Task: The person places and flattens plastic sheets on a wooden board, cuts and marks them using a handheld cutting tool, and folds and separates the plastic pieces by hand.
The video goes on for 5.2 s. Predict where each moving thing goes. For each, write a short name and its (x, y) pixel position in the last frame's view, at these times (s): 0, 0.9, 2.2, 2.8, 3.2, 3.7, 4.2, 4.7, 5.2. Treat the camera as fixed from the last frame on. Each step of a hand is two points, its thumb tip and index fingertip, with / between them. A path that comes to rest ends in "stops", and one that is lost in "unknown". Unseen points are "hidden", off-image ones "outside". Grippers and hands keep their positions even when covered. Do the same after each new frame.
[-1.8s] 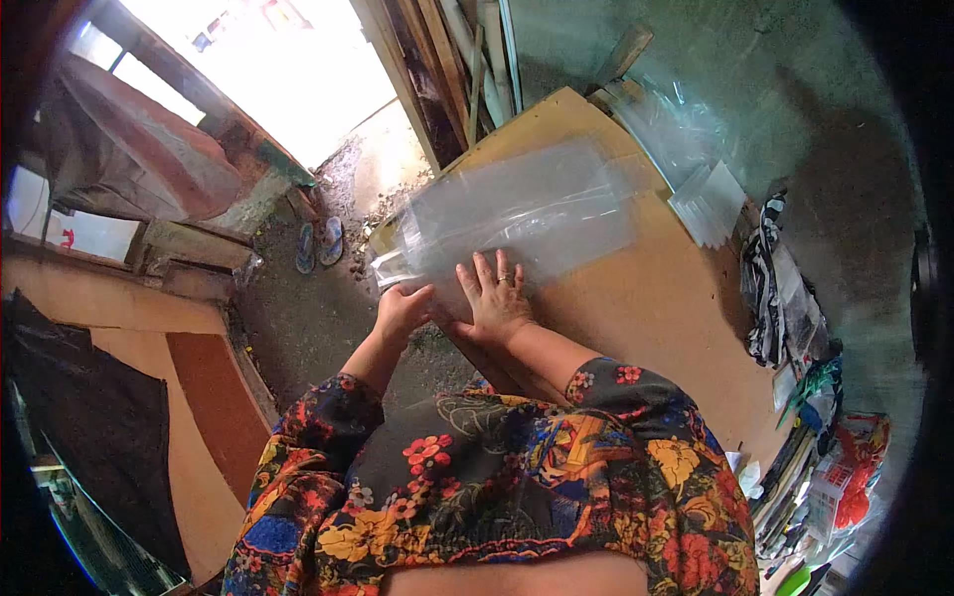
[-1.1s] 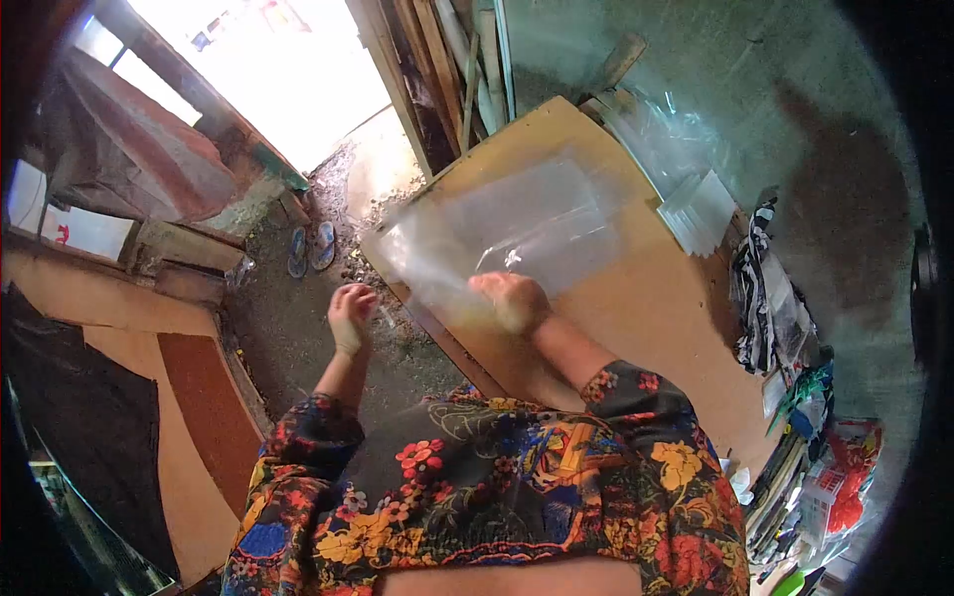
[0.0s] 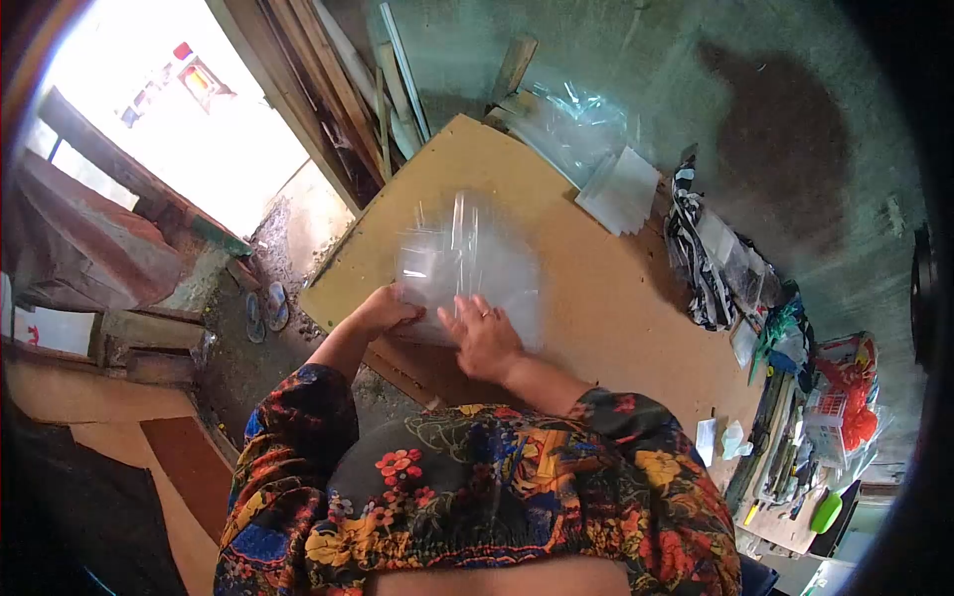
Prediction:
stack of wide clear plastic sheets: (470, 276) (657, 59) (557, 133) stops
long narrow stack of plastic sleeves: (620, 189) (620, 189) (627, 189) (551, 300) (637, 344) (679, 376) (669, 383) (637, 377) (644, 392)
left hand: (419, 314)/(423, 302) (422, 292)/(411, 254) (422, 291)/(413, 256) (551, 296)/(563, 289) (638, 370)/(602, 290) (671, 413)/(633, 324) (612, 365)/(608, 349) (586, 361)/(592, 351) (572, 399)/(578, 397)
right hand: (462, 339)/(450, 310) (628, 103)/(635, 80) (638, 193)/(638, 189) (595, 349)/(595, 328) (644, 417)/(643, 385) (671, 430)/(669, 414) (700, 391)/(695, 381) (690, 376)/(712, 374) (595, 424)/(591, 410)

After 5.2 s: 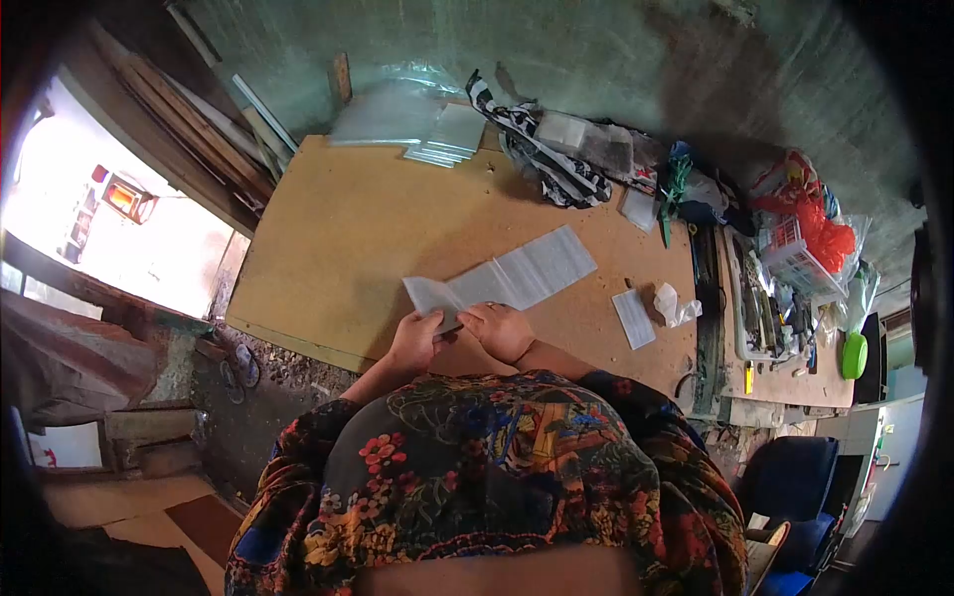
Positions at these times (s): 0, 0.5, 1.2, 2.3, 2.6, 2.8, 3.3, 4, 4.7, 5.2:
long narrow stack of plastic sleeves: (504, 279) (502, 295) (368, 202) (362, 196) stops
single clear plastic sleeve: hidden hidden (623, 219) (601, 249) (573, 262) (572, 275) (520, 256) (527, 265) (449, 164) (438, 165)
single clear plastic sleeve: hidden hidden hidden (480, 326) (458, 291) (458, 283) (448, 258) (456, 302) (463, 278) (463, 278)
left hand: (437, 311)/(448, 309) (445, 293)/(450, 303) (308, 196)/(299, 209) (447, 246)/(439, 250) (441, 244)/(431, 213) (509, 311)/(507, 262) (478, 250)/(472, 258) (469, 287)/(471, 257) (427, 323)/(426, 280) (419, 297)/(433, 259)
right hand: (473, 327)/(461, 314) (487, 302)/(484, 302) (681, 216)/(682, 218) (620, 278)/(619, 282) (579, 289)/(577, 292) (571, 281)/(566, 282) (491, 295)/(489, 273) (617, 333)/(613, 336) (470, 182)/(470, 180) (486, 303)/(501, 272)

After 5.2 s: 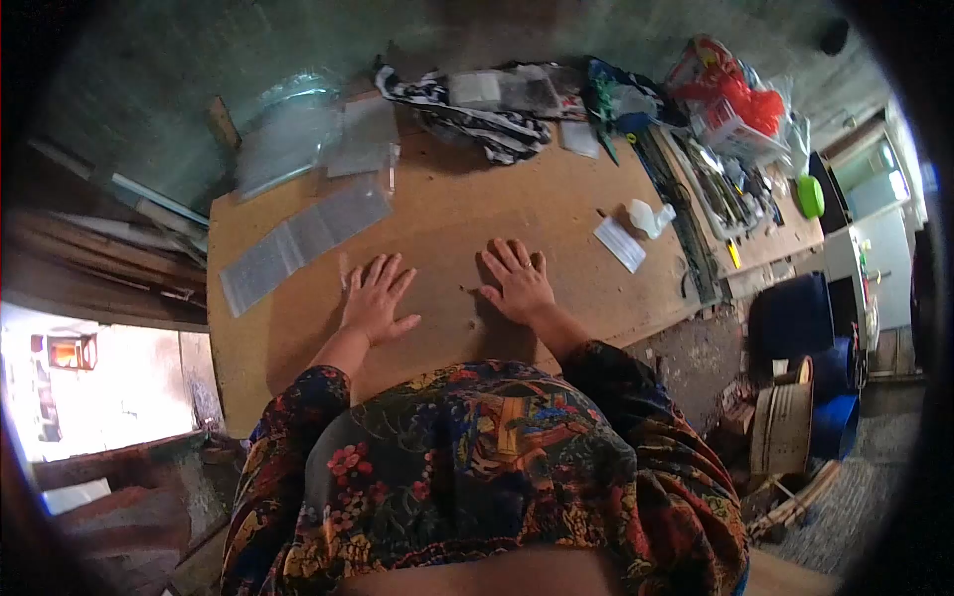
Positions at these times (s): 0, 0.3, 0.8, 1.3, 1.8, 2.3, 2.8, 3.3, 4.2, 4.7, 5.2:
small packet of plastic pieces: (620, 244) (617, 238) (610, 225) (593, 255) (618, 255) (609, 253) (609, 253) (609, 253) (596, 244) (597, 244) (608, 241)
small clear plastic piece: hidden hidden hidden hidden (672, 222) (623, 242) (554, 256) (450, 281) hidden hidden hidden
left hand: (415, 316)/(411, 271) (412, 313)/(416, 266) (562, 289)/(548, 260) (604, 242)/(606, 244) (630, 234)/(614, 231) (601, 240)/(601, 253) (543, 246)/(538, 249) (435, 268)/(429, 263) (535, 284)/(535, 257) (536, 284)/(535, 255) (542, 272)/(537, 246)
right hand: (485, 291)/(485, 254) (607, 246)/(612, 232) (624, 240)/(623, 242) (636, 248)/(642, 253) (678, 227)/(674, 215) (638, 230)/(638, 233) (575, 240)/(581, 247) (563, 247)/(560, 248) (595, 271)/(586, 260) (603, 275)/(593, 256) (612, 262)/(611, 249)

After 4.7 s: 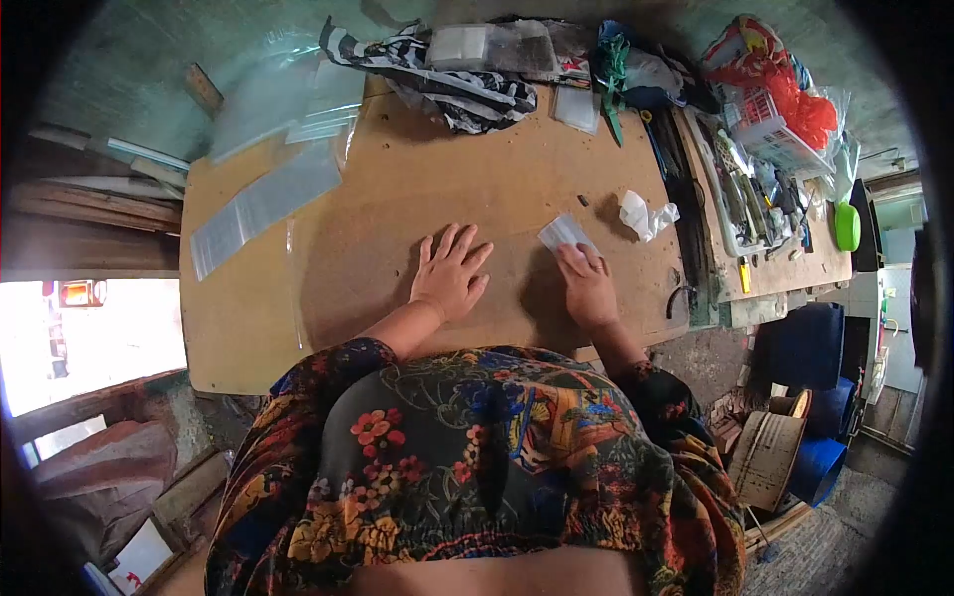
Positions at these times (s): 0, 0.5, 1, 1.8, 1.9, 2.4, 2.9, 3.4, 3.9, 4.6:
small packet of plastic pieces: (568, 240) (586, 237) (591, 243) stops
black curved cutting tool: (672, 298) (672, 298) (672, 298) (678, 297) (680, 296) (696, 298) (530, 256) (521, 252) (579, 250) (589, 268)
right hand: (570, 278)/(561, 254) (585, 263)/(587, 247) (533, 280)/(529, 258) (668, 292)/(683, 293) (667, 291)/(682, 296) (694, 293)/(696, 299) (543, 266)/(548, 264) (537, 261)/(543, 260) (585, 267)/(587, 263) (595, 286)/(592, 278)

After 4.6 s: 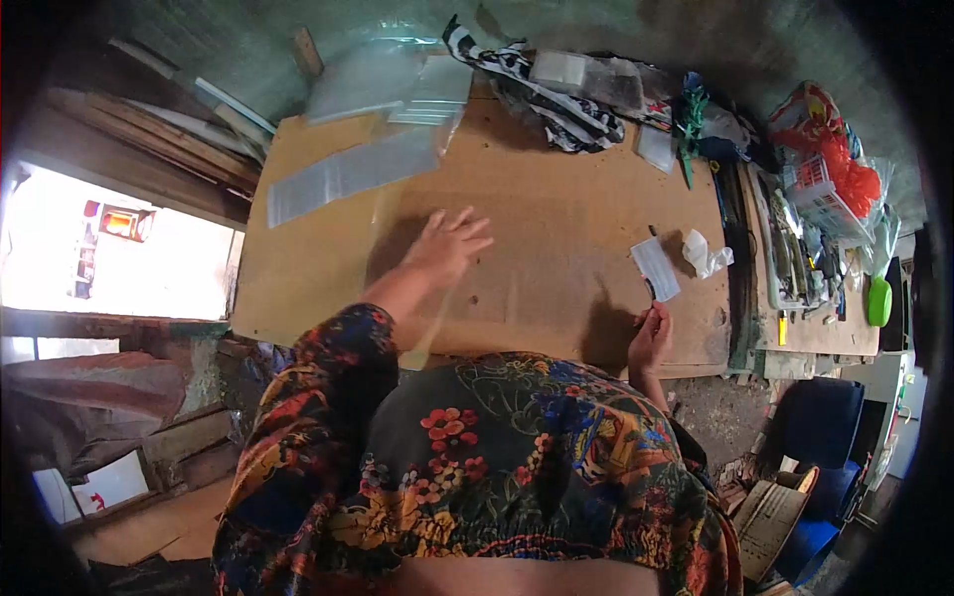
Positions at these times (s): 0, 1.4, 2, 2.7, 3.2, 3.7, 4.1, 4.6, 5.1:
single clear plastic sleeve: (489, 259) (489, 259) (489, 259) (489, 259) (489, 259) (489, 259) (489, 259) (489, 259) (468, 252)
black curved cutting tool: (650, 292) (661, 291) (663, 290) (380, 240) (368, 243) (377, 223) (675, 274) (727, 327) hidden
left hand: (467, 259)/(487, 236) (364, 260)/(362, 232) (368, 260)/(363, 235) (371, 265)/(361, 235) (372, 264)/(360, 236) (372, 264)/(360, 234) (376, 275)/(373, 249) (431, 317)/(439, 291) (424, 275)/(418, 262)
right hand: (653, 310)/(651, 302) (663, 311)/(666, 303) (664, 311)/(669, 302) (418, 245)/(415, 236) (397, 250)/(394, 241) (407, 237)/(406, 229) (670, 291)/(674, 285) (719, 333)/(725, 332) (704, 292)/(718, 281)

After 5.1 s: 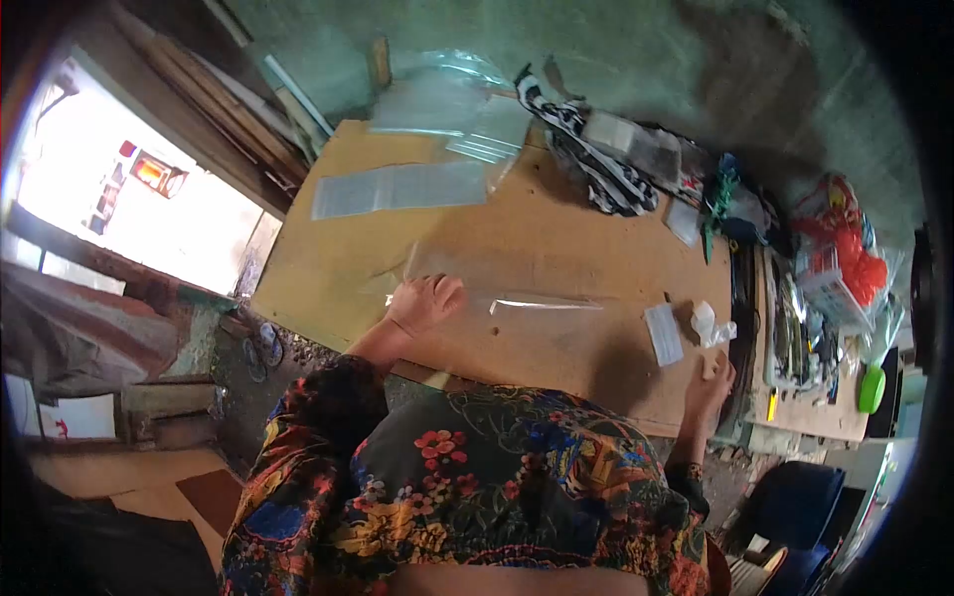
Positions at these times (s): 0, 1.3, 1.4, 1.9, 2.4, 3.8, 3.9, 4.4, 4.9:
long narrow stack of plastic sleeves: (396, 188) (488, 236) (511, 247) (538, 256) (548, 259) (558, 226) stops
single clear plastic sleeve: (484, 158) (484, 158) (484, 158) (484, 158) (525, 198) (583, 284) (577, 282) (549, 302) (563, 285)
single clear plastic sleeve: (499, 286) (324, 211) (347, 228) (363, 232) (363, 232) hidden hidden hidden hidden
left hand: (457, 298)/(454, 285) (352, 233)/(349, 231) (360, 246)/(357, 239) (415, 267)/(397, 233) (456, 251)/(451, 231) (543, 300)/(547, 299) (527, 288)/(531, 281) (493, 261)/(501, 258) (555, 269)/(532, 204)
right hand: (705, 359)/(719, 351) (544, 298)/(544, 279) (570, 310)/(568, 295) (497, 282)/(493, 265) (537, 219)/(532, 209) (597, 293)/(611, 268) (602, 292)/(608, 283) (591, 320)/(608, 303) (625, 263)/(617, 267)

